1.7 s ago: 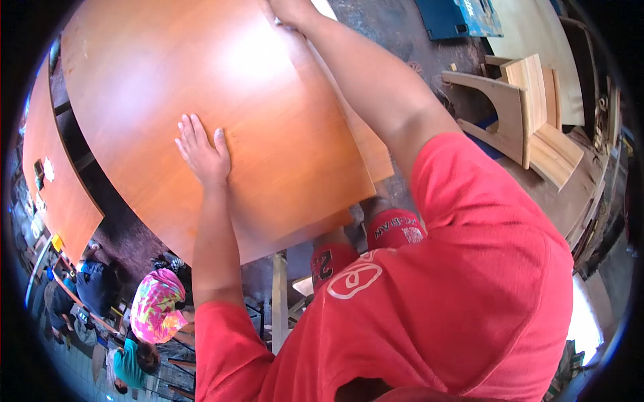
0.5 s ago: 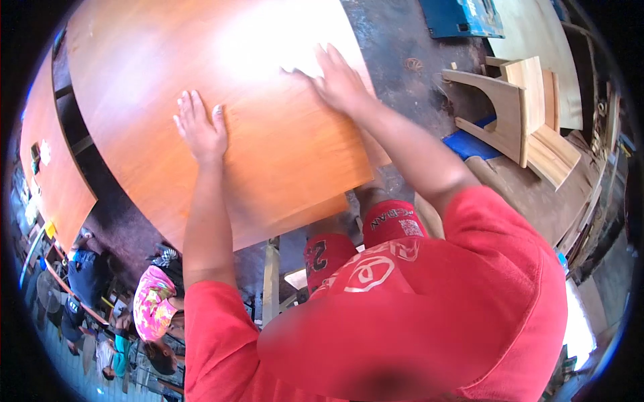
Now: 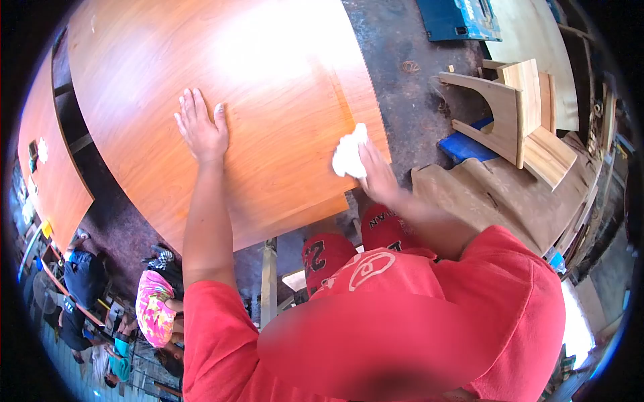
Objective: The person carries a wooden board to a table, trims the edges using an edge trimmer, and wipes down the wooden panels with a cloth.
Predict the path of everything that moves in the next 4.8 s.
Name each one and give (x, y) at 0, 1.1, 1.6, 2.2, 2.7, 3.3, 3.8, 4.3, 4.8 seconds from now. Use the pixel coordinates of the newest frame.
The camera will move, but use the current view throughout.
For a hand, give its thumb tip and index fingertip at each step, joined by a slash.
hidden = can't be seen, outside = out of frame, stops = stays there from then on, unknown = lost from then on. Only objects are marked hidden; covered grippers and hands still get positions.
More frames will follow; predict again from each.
white cloth: (350, 153) outside (305, 65) outside outside hidden hidden hidden hidden
left hand: (219, 101)/(195, 86) (198, 101)/(175, 96) unknown
right hand: (360, 166)/(361, 139) (290, 14)/outside (321, 83)/(318, 48) outside outside unknown

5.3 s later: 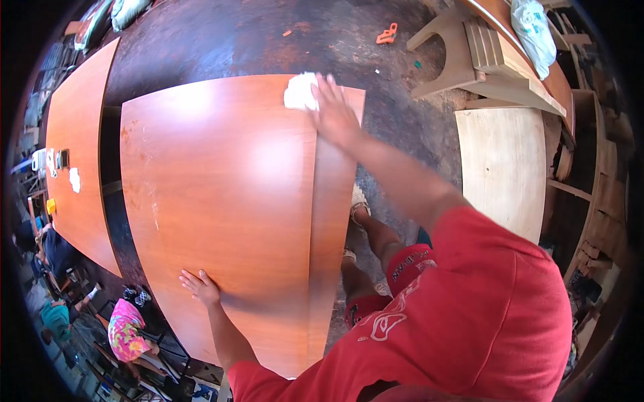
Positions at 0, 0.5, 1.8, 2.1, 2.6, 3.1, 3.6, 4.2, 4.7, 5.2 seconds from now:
white cloth: (301, 91) (305, 125) (409, 41) (407, 36) (382, 65) (360, 70) (362, 69) (455, 80) (498, 12) (462, 36)
small orange hand saw: (386, 34) (386, 34) (386, 34) (406, 20) (374, 46) (348, 64) (347, 62) (433, 56) outside outside
left hand: (200, 268)/(182, 269) (213, 221)/(190, 237) (359, 125)/(363, 137) (361, 125)/(365, 138) (359, 130)/(362, 142) (219, 195)/(214, 211) (190, 162)/(174, 191) (254, 192)/(224, 194) (420, 232)/(399, 227) (422, 230)/(409, 227)
right hand: (311, 114)/(314, 87) (320, 138)/(315, 112) (398, 32)/(404, 29) (397, 28)/(401, 24) (375, 55)/(376, 53) (345, 67)/(350, 58) (344, 66)/(342, 53) (431, 58)/(433, 35) outside (453, 21)/(448, 13)

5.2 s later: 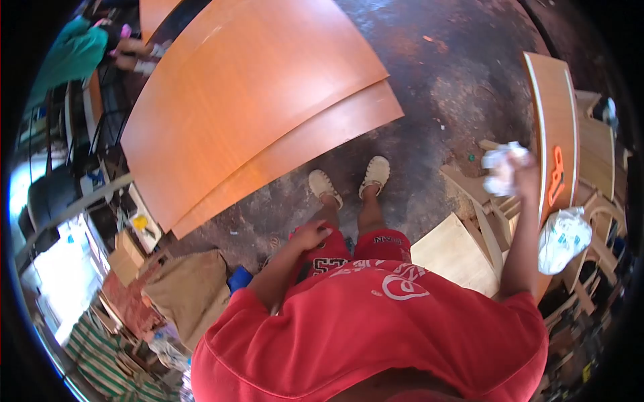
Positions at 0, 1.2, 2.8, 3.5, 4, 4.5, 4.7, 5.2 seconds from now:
white cloth: (503, 167) (239, 146) (312, 98) (355, 77) (247, 148) (233, 158) (243, 153) (304, 124)
left hand: (330, 227)/(327, 217) (198, 125)/(177, 109) (193, 130)/(183, 96) stops
right hand: (509, 152)/(515, 146) (238, 153)/(239, 141) (306, 98)/(311, 93) (338, 75)/(352, 67) (245, 161)/(255, 145) (229, 166)/(243, 156) (237, 160)/(253, 152) (298, 126)/(296, 126)

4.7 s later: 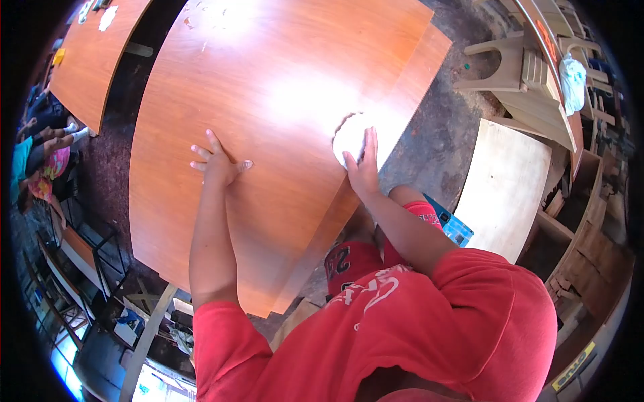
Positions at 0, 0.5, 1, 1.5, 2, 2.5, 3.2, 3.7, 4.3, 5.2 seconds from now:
white cloth: (353, 139) (397, 78) (359, 150) (358, 164) (408, 57) (386, 98) (382, 98) (382, 101) (383, 101) (383, 95)
left hand: (247, 162)/(207, 129) (250, 161)/(207, 130) (245, 165)/(201, 135) (247, 159)/(213, 129) (246, 161)/(203, 133) (473, 182)/(473, 167) unknown
right hand: (348, 152)/(367, 130) (394, 82)/(384, 85) (358, 144)/(352, 144) (353, 161)/(341, 160) (405, 51)/(395, 55) (382, 91)/(373, 93) (375, 93)/(367, 96) (376, 95)/(367, 99) (377, 96)/(370, 102) (375, 96)/(371, 105)

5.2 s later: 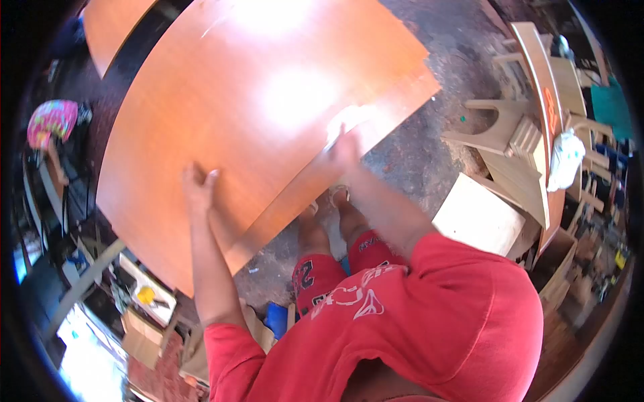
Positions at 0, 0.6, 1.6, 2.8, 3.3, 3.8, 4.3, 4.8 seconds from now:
white cloth: (347, 123) (419, 59) (319, 147) (362, 108) (293, 180) (417, 70) (426, 63) (431, 61)
left hand: (215, 171)/(192, 161) (221, 157)/(178, 147) (185, 175)/(152, 152) unknown
right hand: (338, 121)/(334, 129) (411, 52)/(409, 53) (302, 146)/(313, 135) (349, 101)/(357, 98) (288, 171)/(291, 168) (418, 60)/(409, 62) (425, 55)/(414, 59) (431, 51)/(419, 56)

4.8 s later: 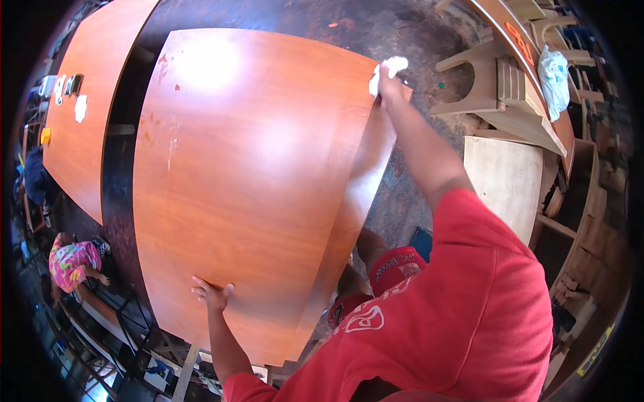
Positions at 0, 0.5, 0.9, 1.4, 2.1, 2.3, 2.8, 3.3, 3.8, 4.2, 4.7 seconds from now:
white cloth: (387, 71) (364, 79) (337, 108) (260, 259) (287, 306) (287, 349) (288, 347) (283, 358) (393, 205) (463, 270) (462, 280)
right hand: (383, 62)/(374, 71) (353, 94)/(374, 75) (333, 115)/(341, 93) (266, 259)/(257, 247) (295, 312)/(283, 302) (297, 347)/(281, 347) (299, 346)/(282, 348) (292, 355)/(276, 359) (385, 213)/(395, 197) (463, 277)/(467, 272) (464, 284)/(465, 278)

